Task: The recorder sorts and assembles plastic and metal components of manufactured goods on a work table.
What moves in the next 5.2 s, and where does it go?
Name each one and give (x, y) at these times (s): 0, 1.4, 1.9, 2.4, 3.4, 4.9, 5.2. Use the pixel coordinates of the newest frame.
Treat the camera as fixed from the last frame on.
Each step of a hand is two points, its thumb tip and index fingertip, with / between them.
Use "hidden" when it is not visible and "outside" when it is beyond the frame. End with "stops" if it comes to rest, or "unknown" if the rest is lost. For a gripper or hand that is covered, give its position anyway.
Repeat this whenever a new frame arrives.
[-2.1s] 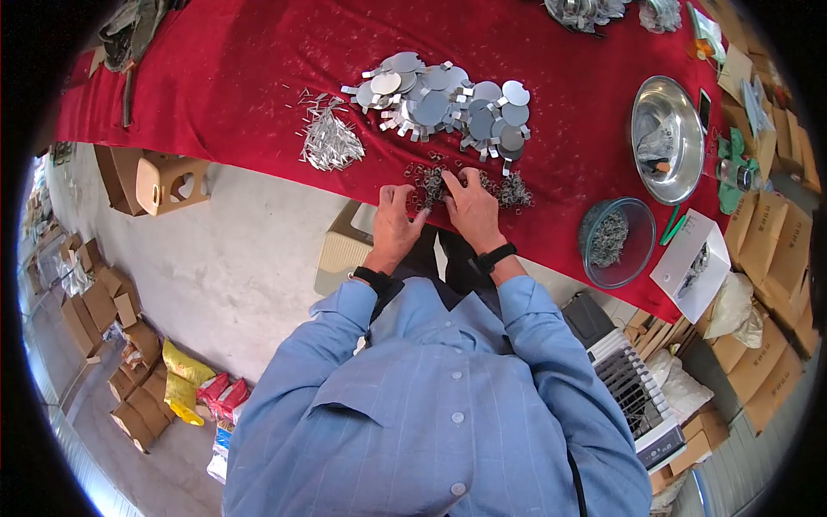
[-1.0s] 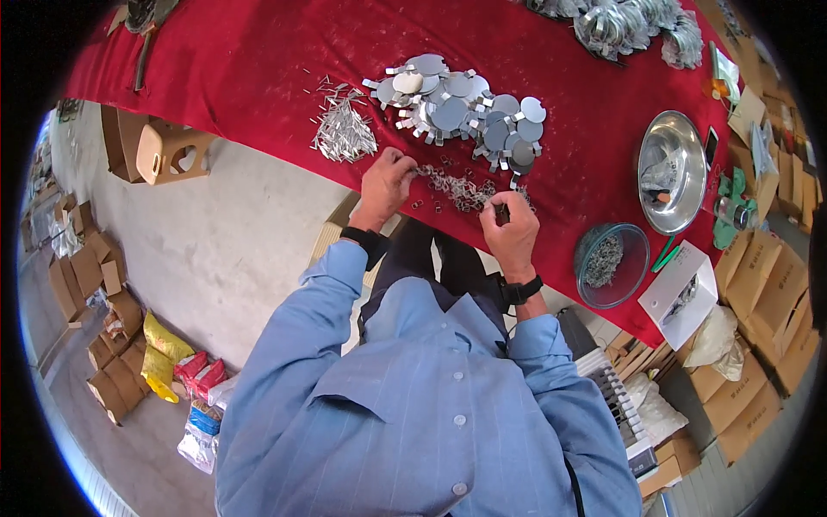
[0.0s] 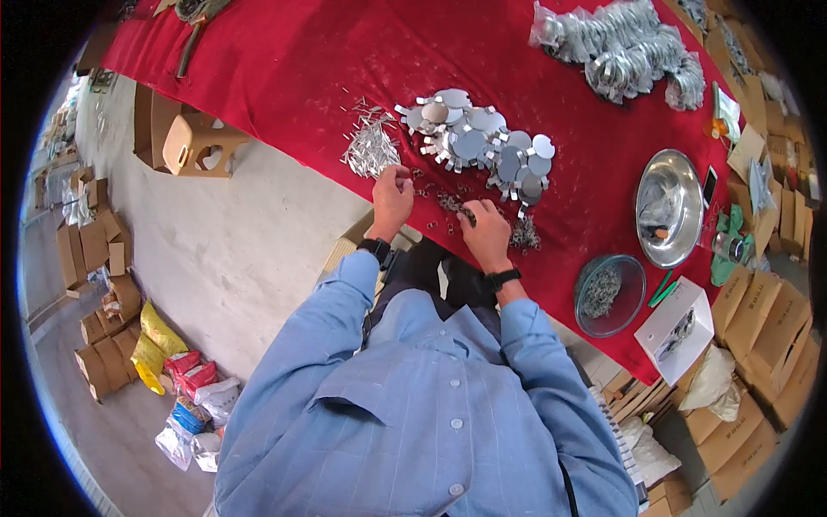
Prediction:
large open cardboard box: (154, 127) (154, 127) (154, 127) (154, 127) (161, 117) (139, 203) (138, 231)
pile of black and silver ring frames: hidden hidden (148, 136) (148, 136) (153, 133) hidden (123, 234)
left hand: (408, 179)/(406, 173) (293, 204)/(291, 198) (247, 262)/(250, 262) (174, 197)/(177, 195) (155, 140)/(155, 141) (152, 223)/(159, 231) unknown
right hand: (462, 215)/(467, 208) (389, 153)/(381, 145) (384, 115)/(401, 96) (226, 92)/(229, 90) (160, 245)/(165, 247) (134, 253)/(138, 254) (120, 285)/(126, 287)

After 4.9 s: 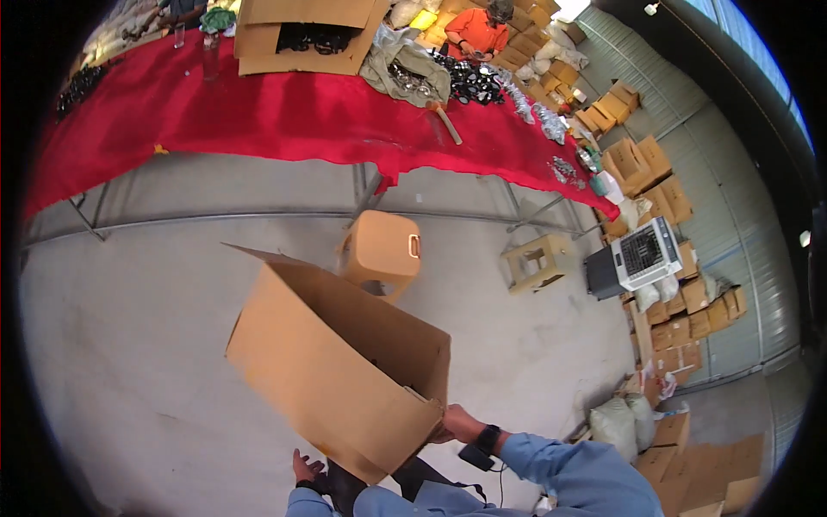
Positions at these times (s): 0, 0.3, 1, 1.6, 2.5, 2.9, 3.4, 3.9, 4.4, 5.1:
large open cardboard box: (342, 362) (407, 380) (506, 269) (500, 164) (523, 111) (535, 99) (573, 112) (554, 110) (569, 110) (570, 115)
pile of black and silver ring frames: hidden (429, 371) (533, 247) (508, 147) hidden hidden (581, 134) (551, 144) (556, 149) (562, 155)
right hand: (429, 416)/(425, 420) (513, 421)/(509, 422) (654, 319)/(643, 306) (629, 210)/(620, 196) (558, 172)/(537, 161) (562, 173)/(546, 162) (580, 180)/(564, 170) (530, 177)/(520, 174) (542, 161)/(533, 159) (553, 159)/(547, 153)

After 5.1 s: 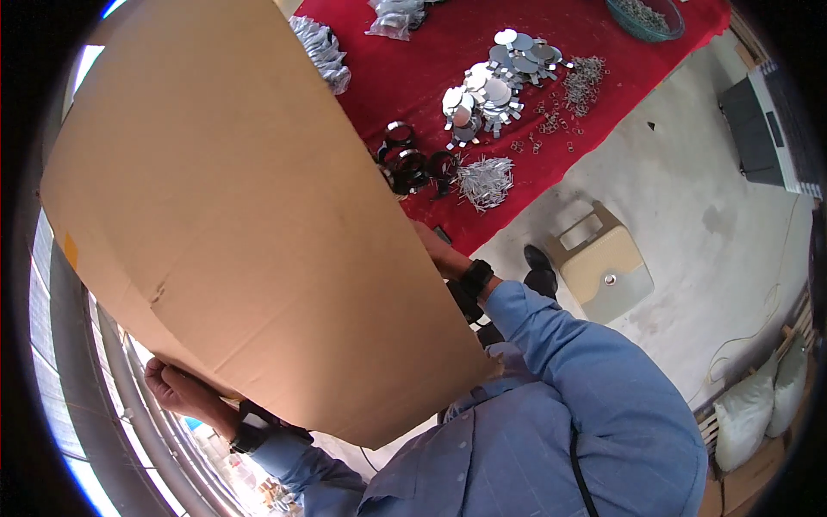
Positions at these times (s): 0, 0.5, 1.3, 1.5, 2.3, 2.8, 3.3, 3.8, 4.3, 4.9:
large open cardboard box: (252, 233) (247, 224) (243, 218) (242, 225) (233, 246) (258, 256) (278, 270) (224, 258) (242, 275) (239, 319)
pile of black and silver ring frames: (411, 162) (416, 140) (404, 147) (399, 151) (394, 169) (393, 186) (384, 192) (413, 180) (415, 141) (406, 137)
left hand: (161, 369)/(158, 354) (159, 360)/(157, 345) (169, 394)/(172, 377) (170, 351)/(178, 346) (200, 368)/(215, 378) (172, 391)/(175, 380) (240, 235)/(216, 212) (249, 304)/(225, 331) (217, 288)/(199, 308) (193, 340)/(189, 360)
right hand: (392, 244)/(379, 223) (396, 239)/(382, 211) (369, 256)/(359, 226) (380, 245)/(370, 221) (383, 275)/(375, 243) (424, 274)/(424, 237) (433, 279)/(429, 244) (367, 286)/(353, 278) (384, 221)/(373, 210) (352, 201)/(338, 192)

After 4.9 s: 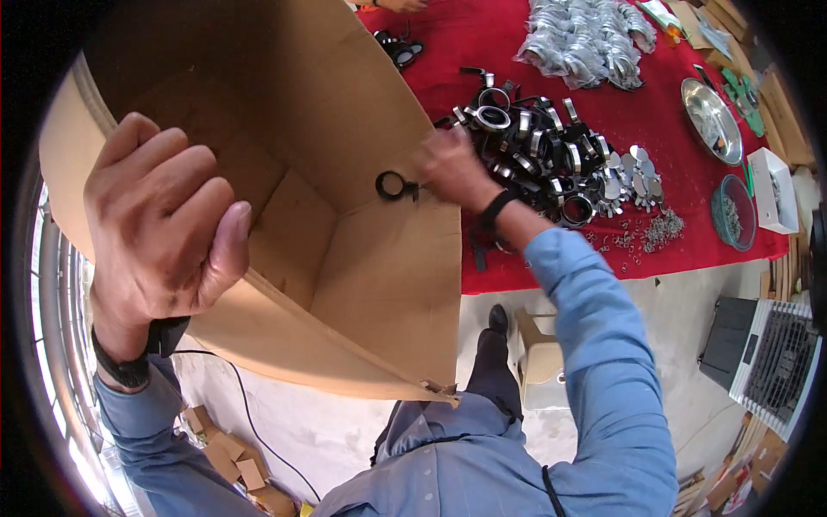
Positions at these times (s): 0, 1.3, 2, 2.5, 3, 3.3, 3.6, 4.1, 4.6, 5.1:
large open cardboard box: (278, 207) (216, 355) (241, 456) (236, 437) (218, 348) (234, 334) stops
left hand: (232, 195)/(193, 221) (182, 469)/(181, 468) (306, 486)/(306, 483) (265, 472)/(266, 471) (217, 381)/(218, 377) (231, 376)/(228, 370) (269, 412)/(272, 410) (286, 384)/(291, 381) (339, 361)/(343, 359) (438, 298)/(435, 259)
right hand: (433, 172)/(427, 154) (380, 373)/(362, 357) (284, 439)/(274, 421) (276, 432)/(276, 432) (240, 380)/(243, 378) (239, 392)/(243, 391) (266, 391)/(270, 386) (354, 432)/(363, 424) (393, 453)/(398, 456) (486, 389)/(515, 384)

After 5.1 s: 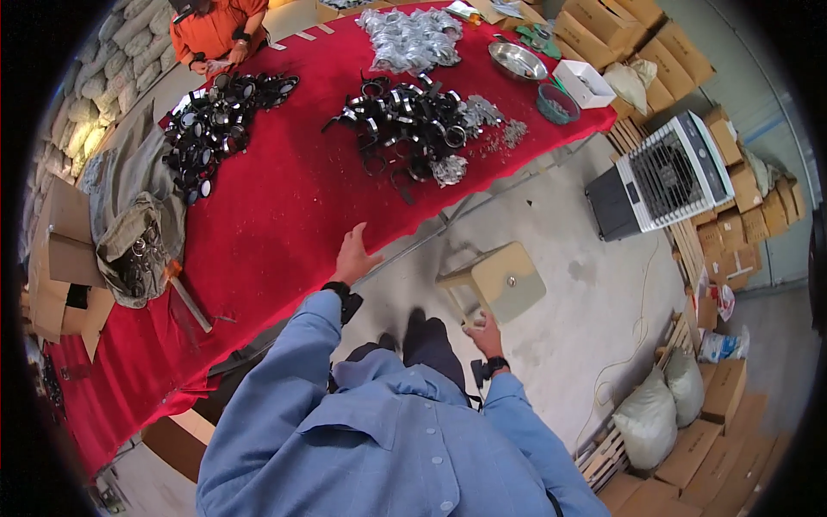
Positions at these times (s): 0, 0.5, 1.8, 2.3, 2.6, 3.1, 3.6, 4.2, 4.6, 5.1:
pile of black and silver ring frames: (403, 125) (403, 125) (398, 144) (392, 149) (423, 140) (413, 142) (433, 125) (416, 156) (420, 146) (438, 123)
left hand: (380, 258)/(361, 226) (416, 200)/(391, 160) (388, 101)/(371, 94) (389, 94)/(385, 94) (453, 80)/(443, 74) (342, 109)/(319, 113) (451, 87)/(447, 79) (373, 170)/(338, 148) (383, 132)/(383, 121) (416, 106)/(417, 95)
right hand: (462, 329)/(481, 311) (463, 156)/(483, 119) (421, 110)/(412, 93) (417, 96)/(420, 95) (471, 90)/(470, 87) (509, 88)/(505, 80) (459, 66)/(451, 60) (393, 104)/(374, 90) (419, 84)/(400, 76) (491, 87)/(474, 78)

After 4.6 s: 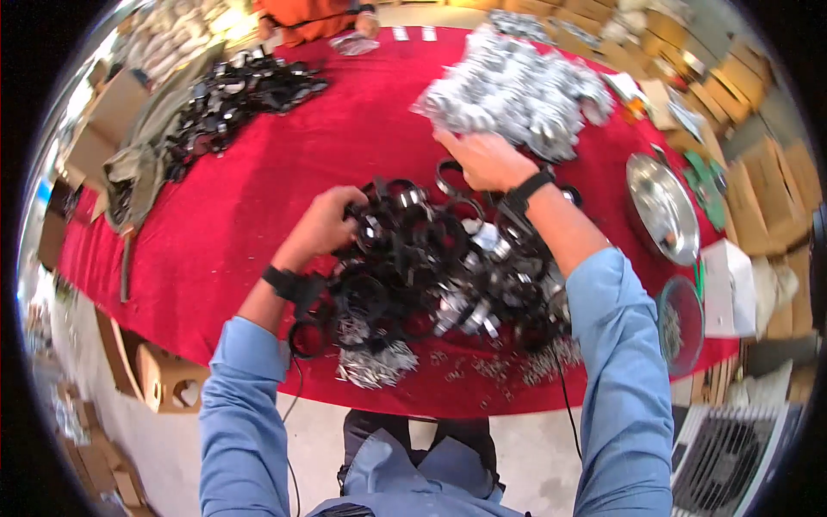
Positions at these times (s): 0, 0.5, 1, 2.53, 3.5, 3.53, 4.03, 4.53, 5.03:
pile of black and silver ring frames: (433, 258) (466, 247) (485, 229) (475, 240) stops
small dark rectangular block: hidden hidden hidden (314, 372) (523, 421) (525, 421) (525, 403) (528, 391) (500, 320)
black ring frame with silver rim: (308, 339) (308, 339) (308, 339) (308, 339) (245, 347) (252, 356) (394, 404) (413, 398) (408, 402)
left hand: (353, 218)/(365, 199) (399, 208)/(417, 184) (387, 293)/(390, 231) (311, 364)/(310, 360) (209, 317)/(237, 320) (208, 328)/(237, 337) (389, 410)/(402, 389) (410, 416)/(417, 402) (406, 414)/(409, 411)
right hand: (475, 162)/(448, 133) (591, 237)/(570, 203) (520, 282)/(530, 227) (335, 382)/(335, 358) (513, 412)/(510, 403) (517, 413)/(514, 404) (518, 390)/(522, 382) (523, 375)/(526, 369) (498, 319)/(510, 306)

